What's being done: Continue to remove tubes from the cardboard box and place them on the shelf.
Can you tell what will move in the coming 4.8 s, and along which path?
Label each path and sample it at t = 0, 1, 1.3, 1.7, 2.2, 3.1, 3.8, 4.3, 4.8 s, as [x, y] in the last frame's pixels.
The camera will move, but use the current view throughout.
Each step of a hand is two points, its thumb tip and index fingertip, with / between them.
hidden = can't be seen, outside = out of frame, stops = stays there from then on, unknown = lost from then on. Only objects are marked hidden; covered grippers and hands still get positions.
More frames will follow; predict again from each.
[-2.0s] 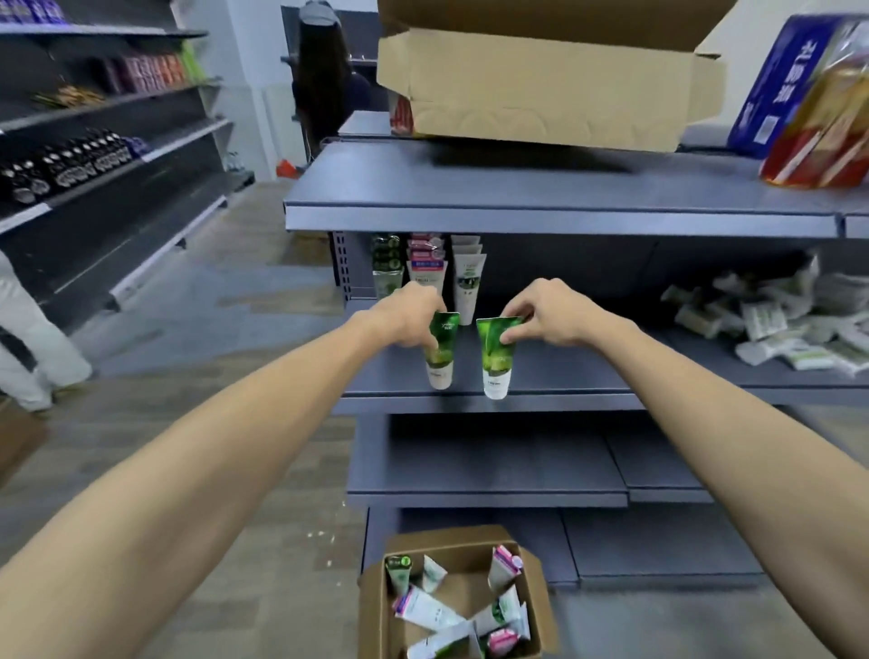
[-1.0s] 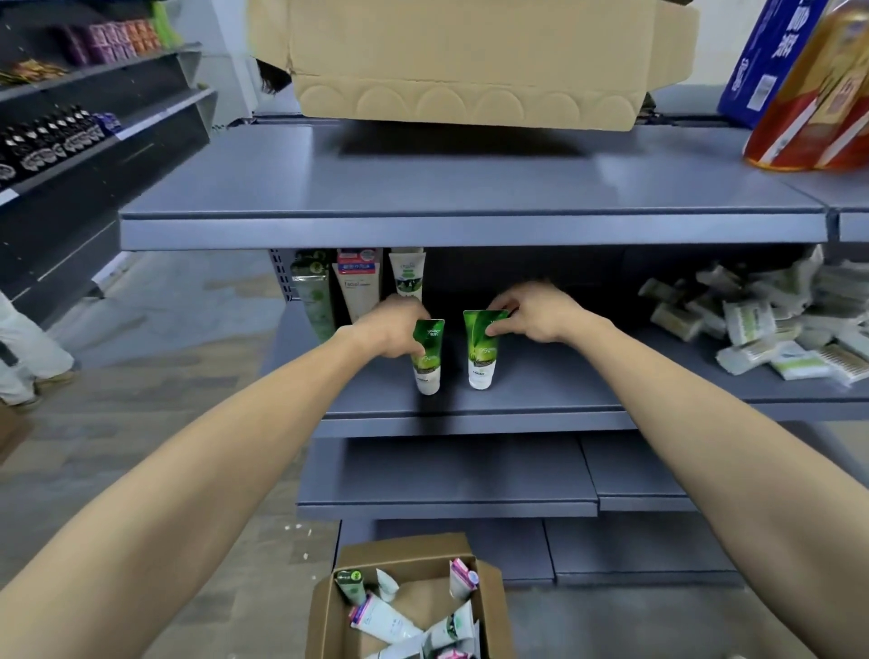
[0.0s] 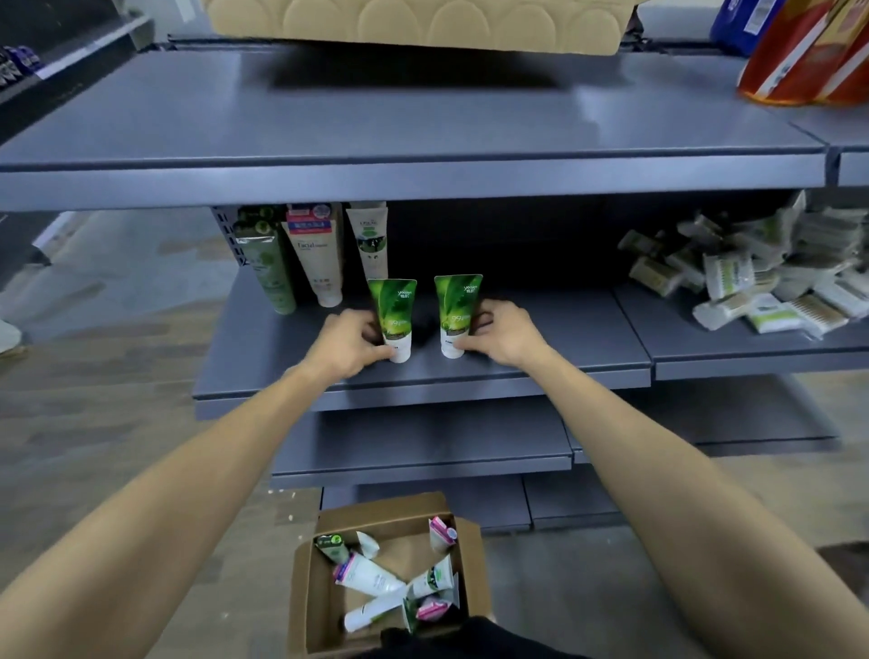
green tube with white cap: [394, 318] [413, 286] [413, 286] [413, 286] [415, 284] [422, 245] [424, 231] stops
green tube with white cap: [456, 314] [443, 245] [423, 224] [418, 216] [416, 214] [420, 192] stops
left hand: [397, 355]/[387, 341] [416, 318]/[407, 319] [415, 319]/[406, 312] [416, 316]/[408, 310] [415, 316]/[407, 312] [424, 272]/[408, 274] [422, 257]/[412, 258] [422, 252]/[409, 249] [427, 264]/[411, 258]
right hand: [453, 346]/[463, 327] [435, 276]/[453, 271] [427, 250]/[435, 246] [414, 243]/[430, 234] [413, 241]/[430, 235] [448, 265]/[469, 247] [456, 259]/[465, 243] stops

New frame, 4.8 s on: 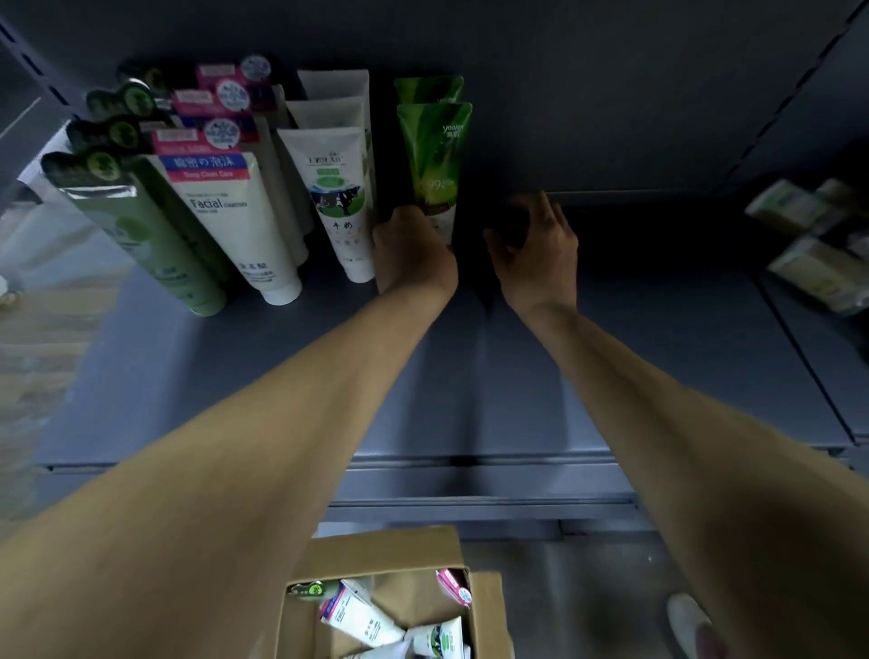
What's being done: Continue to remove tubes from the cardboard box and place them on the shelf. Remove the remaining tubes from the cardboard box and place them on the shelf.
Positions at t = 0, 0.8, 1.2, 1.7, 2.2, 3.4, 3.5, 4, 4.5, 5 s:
left hand: [443, 236]/[417, 224] [404, 444]/[391, 382] [402, 559]/[397, 500] outside/[343, 611] outside outside outside outside outside outside/[347, 646]
right hand: [494, 227]/[511, 201] [508, 403]/[530, 368] [494, 625]/[520, 579] outside/[474, 639] outside outside/[434, 653] outside/[429, 652] outside/[428, 651] outside/[429, 658] outside

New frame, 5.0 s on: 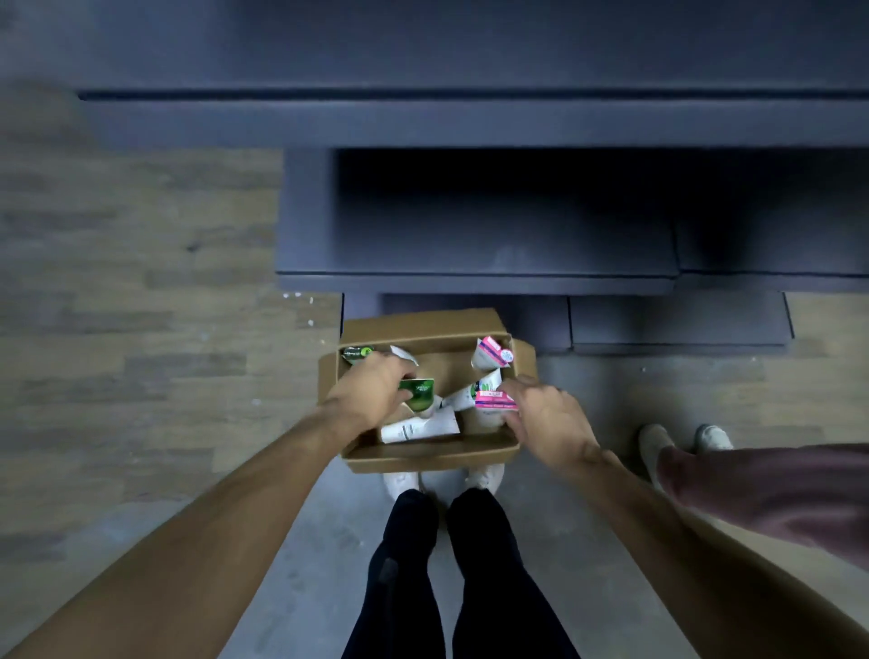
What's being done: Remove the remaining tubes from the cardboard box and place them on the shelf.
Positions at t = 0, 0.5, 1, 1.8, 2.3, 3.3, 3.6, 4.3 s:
green tube with white cap: [418, 395] [355, 239] outside outside outside outside outside outside
white facial cleanser tube with pink top: [492, 409] [484, 254] outside outside outside outside outside outside
left hand: [409, 389]/[413, 374] [343, 217]/[340, 201] outside outside outside outside outside outside
right hand: [504, 410]/[499, 389] [504, 257]/[514, 229] outside outside outside outside outside outside

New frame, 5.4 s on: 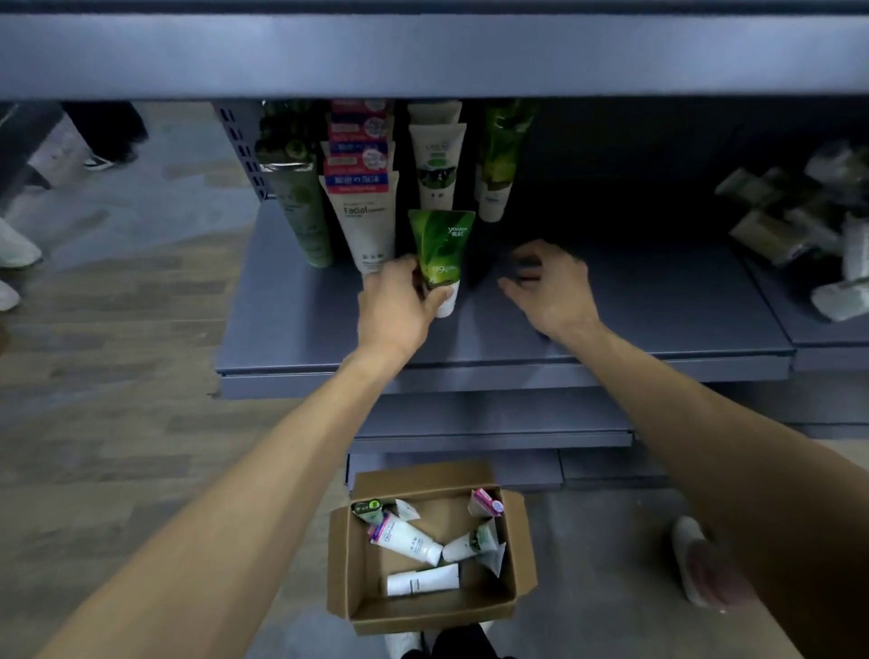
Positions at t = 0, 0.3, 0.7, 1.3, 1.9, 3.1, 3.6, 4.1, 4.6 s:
green tube with white cap: [441, 260] [501, 223] [515, 189] [515, 177] [511, 173] [500, 200] stops
left hand: [447, 287]/[428, 287] [498, 250]/[477, 250] [512, 217]/[482, 216] [512, 204]/[484, 204] [506, 218]/[473, 214] [455, 498]/[444, 471] [408, 591]/[401, 568] [416, 588]/[408, 568] [409, 563]/[399, 546]
right hand: [501, 280]/[515, 254] [537, 270]/[554, 245] [539, 250]/[553, 233] [538, 244]/[548, 229] [539, 242]/[550, 228] [526, 466]/[529, 442] [495, 579]/[494, 557] [484, 557]/[487, 539] [472, 545]/[486, 516]

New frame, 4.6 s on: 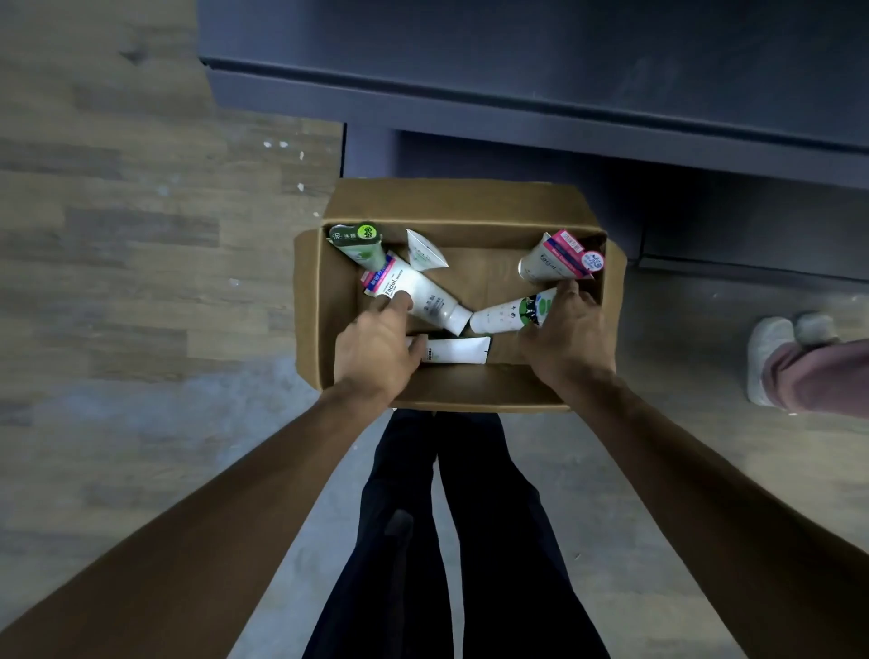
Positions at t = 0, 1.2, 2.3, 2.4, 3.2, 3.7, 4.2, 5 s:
green tube with white back and cap: [451, 351] [456, 357] [436, 298] [434, 272] hidden hidden hidden hidden
white tube with green cow label: [517, 312] [493, 312] [532, 283] [544, 269] hidden hidden hidden hidden
left hand: [423, 332]/[408, 306] [437, 349]/[424, 341] [426, 331]/[421, 289] [427, 316]/[432, 261] unknown
right hand: [532, 322]/[564, 281] [489, 318]/[498, 298] [550, 298]/[542, 265] [567, 289]/[560, 247] unknown

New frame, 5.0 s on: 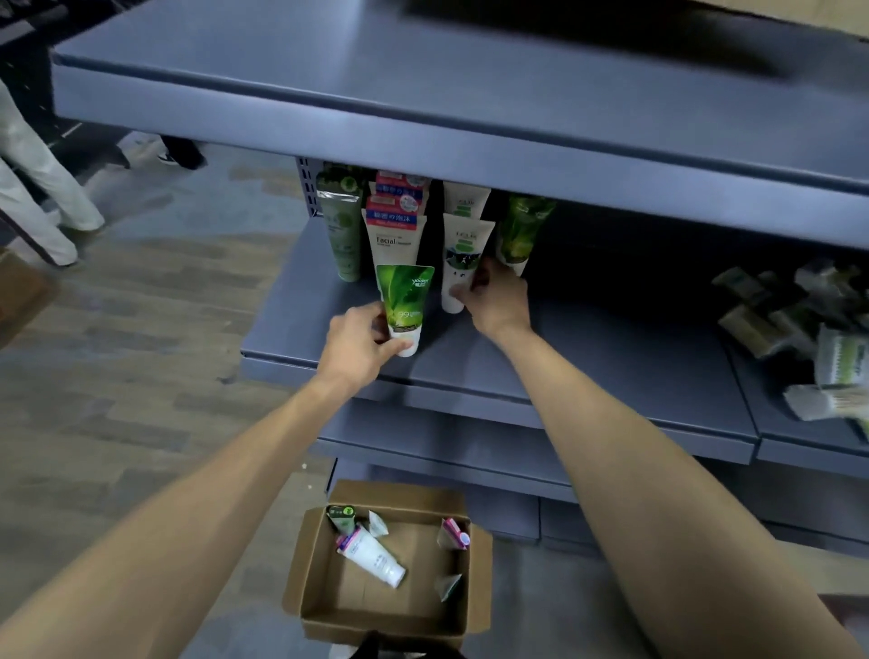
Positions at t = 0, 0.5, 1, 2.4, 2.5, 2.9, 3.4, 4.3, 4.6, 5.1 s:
green tube with white back and cap: [405, 308] [409, 297] [411, 294] [519, 268] [519, 265] [518, 259] [518, 257] [520, 260] [520, 260] hidden
white tube with green cow label: [462, 261] [462, 251] [461, 247] [457, 242] [457, 242] [457, 242] [457, 242] [457, 242] [457, 242] hidden
left hand: [406, 343]/[399, 325] [411, 333]/[404, 314] [411, 330]/[404, 311] [514, 301]/[499, 291] [515, 298]/[499, 287] [516, 290]/[498, 279] [513, 292]/[498, 285] [444, 369]/[445, 340] [382, 420]/[392, 394] [320, 539]/[328, 513]
right hand: [451, 287]/[470, 273] [453, 276]/[472, 261] [452, 274]/[469, 255] [548, 325]/[569, 312] [548, 325]/[570, 312] [547, 323]/[570, 311] [548, 322]/[572, 309] [536, 350]/[563, 332] [475, 421]/[493, 397] [415, 575]/[430, 541]

